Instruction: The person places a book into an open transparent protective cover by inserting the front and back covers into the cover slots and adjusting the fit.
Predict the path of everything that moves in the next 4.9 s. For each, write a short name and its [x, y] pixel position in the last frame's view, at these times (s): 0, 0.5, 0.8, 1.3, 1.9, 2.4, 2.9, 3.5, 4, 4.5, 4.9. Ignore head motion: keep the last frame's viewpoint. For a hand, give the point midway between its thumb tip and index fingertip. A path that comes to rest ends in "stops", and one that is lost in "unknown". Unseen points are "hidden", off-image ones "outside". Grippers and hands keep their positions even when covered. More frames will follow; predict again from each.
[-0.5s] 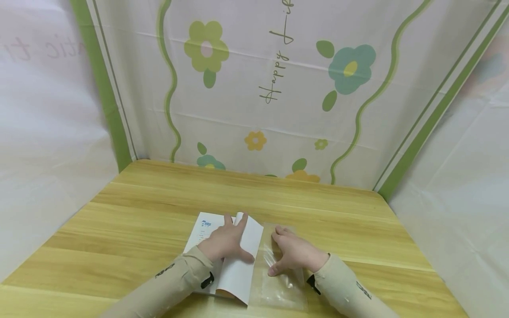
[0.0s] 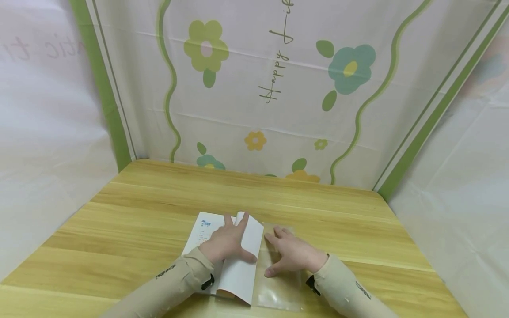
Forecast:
left hand: [251, 238] [254, 237] [252, 240] [250, 243] [250, 244] [247, 245] [247, 245] [249, 245] [252, 244] [242, 229] [241, 243]

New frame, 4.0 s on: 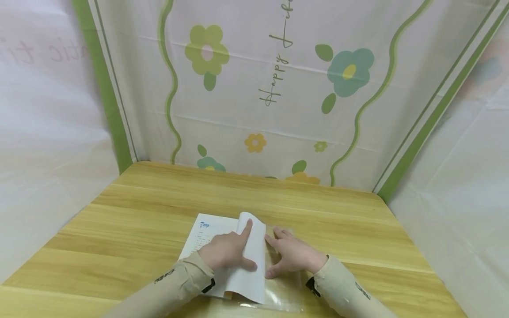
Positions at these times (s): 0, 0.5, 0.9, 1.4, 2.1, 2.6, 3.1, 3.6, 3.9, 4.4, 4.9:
left hand: [253, 246] [242, 230] [242, 244] [242, 244] [241, 250] [241, 251] [241, 253] [240, 259] stops

